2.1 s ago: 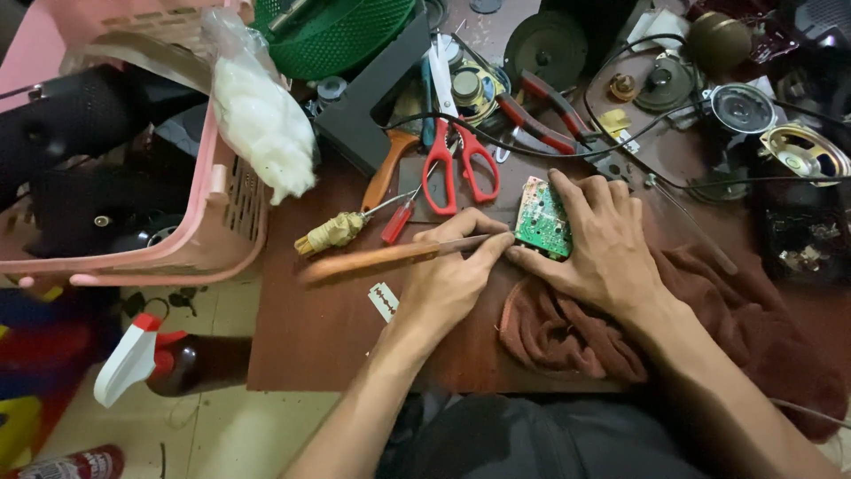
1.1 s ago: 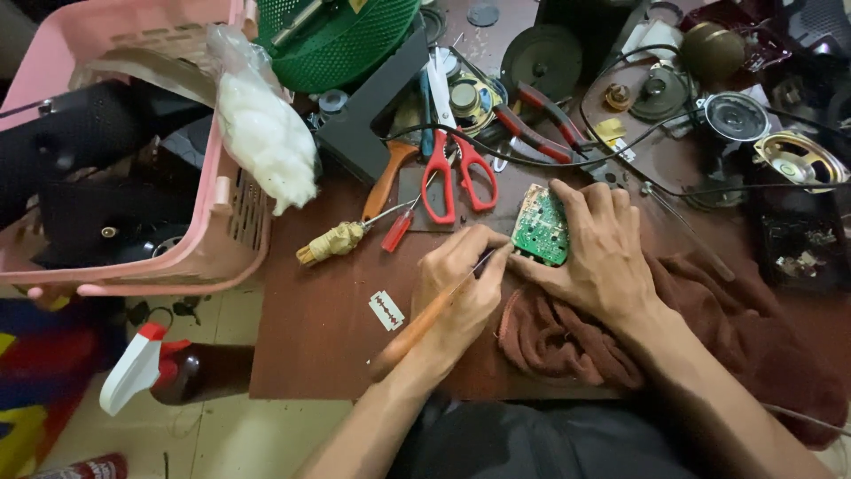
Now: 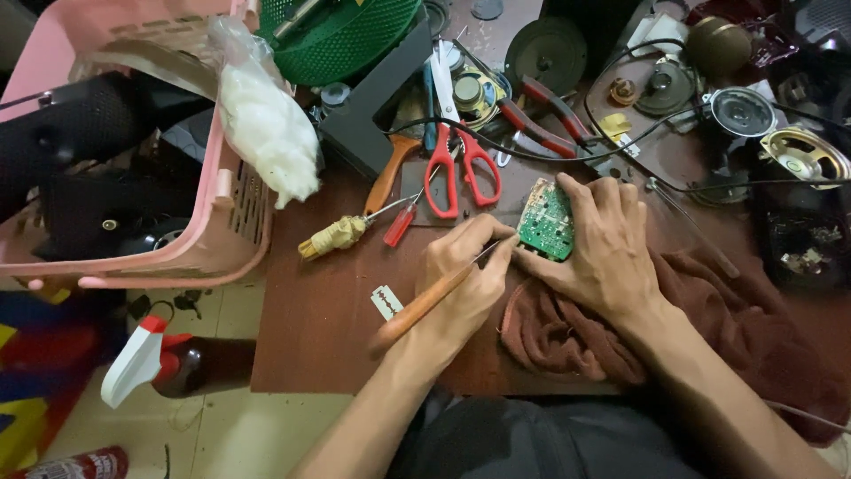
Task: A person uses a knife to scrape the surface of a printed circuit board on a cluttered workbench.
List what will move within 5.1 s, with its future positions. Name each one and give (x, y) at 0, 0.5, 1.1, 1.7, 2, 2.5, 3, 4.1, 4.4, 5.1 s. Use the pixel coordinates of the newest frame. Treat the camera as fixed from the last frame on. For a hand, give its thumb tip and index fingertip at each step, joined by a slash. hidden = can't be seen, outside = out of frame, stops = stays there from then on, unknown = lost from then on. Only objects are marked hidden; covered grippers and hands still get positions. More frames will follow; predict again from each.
wooden-handled knife: (439, 291) (428, 281) (419, 262) (425, 270) (421, 272) (419, 263) (419, 260) (406, 230) (405, 200) (408, 211)
right hand: (518, 257)/(564, 177) (520, 258)/(562, 178) (527, 267)/(553, 180) (524, 265)/(551, 180) stops

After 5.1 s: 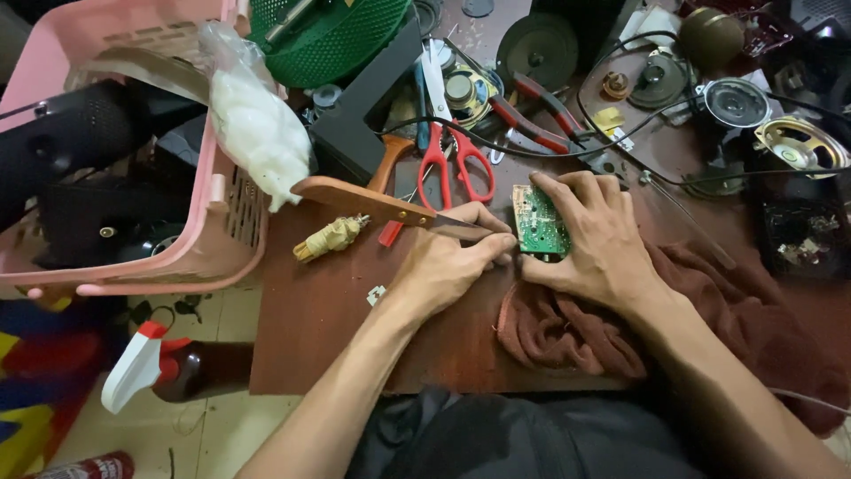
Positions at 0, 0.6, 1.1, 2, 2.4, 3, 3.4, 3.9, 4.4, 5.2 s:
wooden-handled knife: (400, 212) (401, 215) (401, 214) (403, 214) (403, 213) (408, 221) (406, 222) (410, 212) (408, 229) (404, 219)

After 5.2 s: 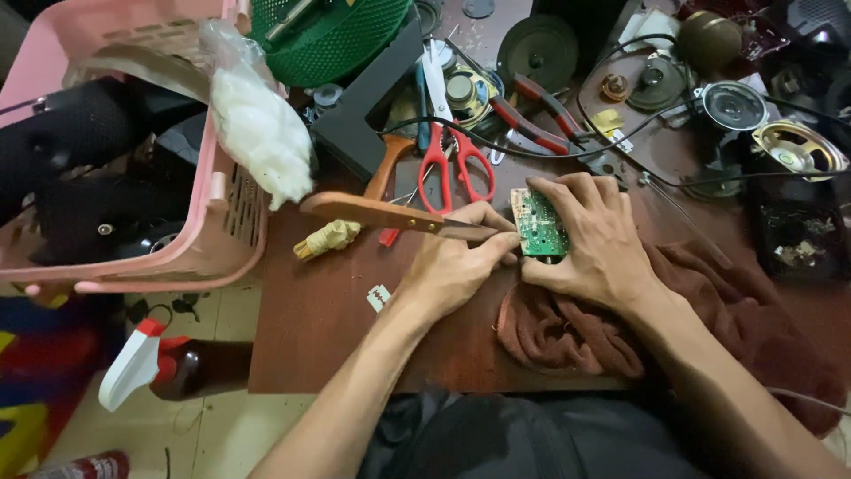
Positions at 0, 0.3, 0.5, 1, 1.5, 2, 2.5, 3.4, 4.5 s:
wooden-handled knife: (406, 218) (408, 219) (406, 217) (405, 216) (407, 217) (399, 249) (421, 281) (437, 194) hidden
green circuit board: (540, 224) (541, 224) (541, 224) (540, 225) (542, 223) (544, 212) (546, 214) (548, 205) (540, 212)
left hand: (519, 238)/(518, 233) (520, 243)/(522, 239) (516, 235)/(516, 231) (513, 237)/(514, 232) (514, 237)/(515, 231) (509, 234)/(511, 229) (510, 233)/(504, 231) (494, 214)/(510, 202) (497, 244)/(490, 238)
right hand: (515, 268)/(535, 185) (517, 268)/(536, 185) (514, 268)/(536, 185) (517, 270)/(535, 185) (513, 271)/(537, 185) (516, 245)/(552, 171) (515, 251)/(534, 178) (542, 215)/(540, 215) (518, 246)/(552, 177)

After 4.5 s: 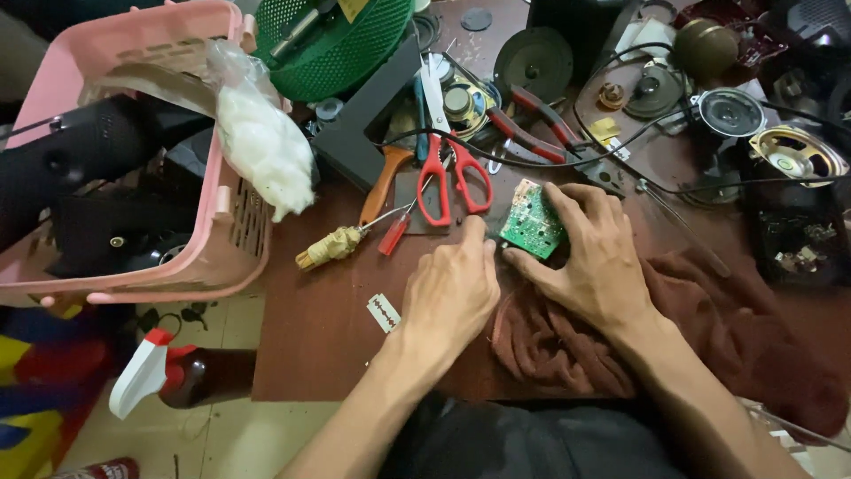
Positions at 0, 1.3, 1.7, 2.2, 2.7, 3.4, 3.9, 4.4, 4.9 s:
wooden-handled knife: hidden hidden hidden hidden hidden hidden hidden (429, 231) (391, 228)
green circuit board: (535, 221) (534, 222) (533, 222) (533, 222) (534, 220) (536, 220) (547, 212) (550, 207) (544, 212)
left hand: (491, 253)/(485, 247) (491, 247)/(484, 251) (489, 247)/(483, 252) (490, 248)/(479, 256) (493, 249)/(482, 254) (493, 243)/(479, 251) (468, 247)/(461, 259) (512, 284)/(492, 285) (482, 210)/(490, 211)
right hand: (513, 255)/(546, 186) (510, 253)/(562, 194) (507, 254)/(559, 195) (507, 248)/(562, 194) (507, 251)/(563, 193) (511, 251)/(562, 191) (529, 252)/(547, 174) (548, 231)/(546, 238) (507, 247)/(553, 178)

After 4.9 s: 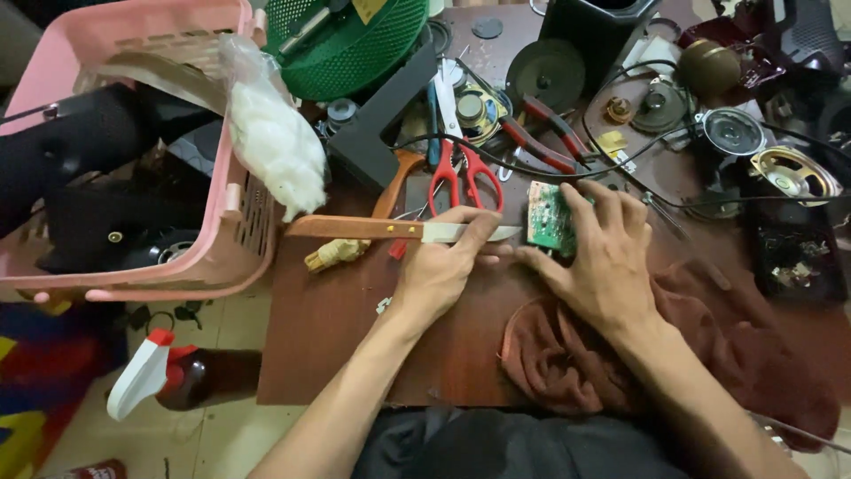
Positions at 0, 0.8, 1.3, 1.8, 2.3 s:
wooden-handled knife: (407, 230) (435, 276) (436, 280) (416, 220) (421, 231)
left hand: (499, 214)/(505, 216) (518, 246)/(526, 239) (523, 249)/(530, 246) (518, 237)/(515, 231) (519, 231)/(521, 224)
right hand: (519, 252)/(565, 185) (525, 252)/(541, 190) stops

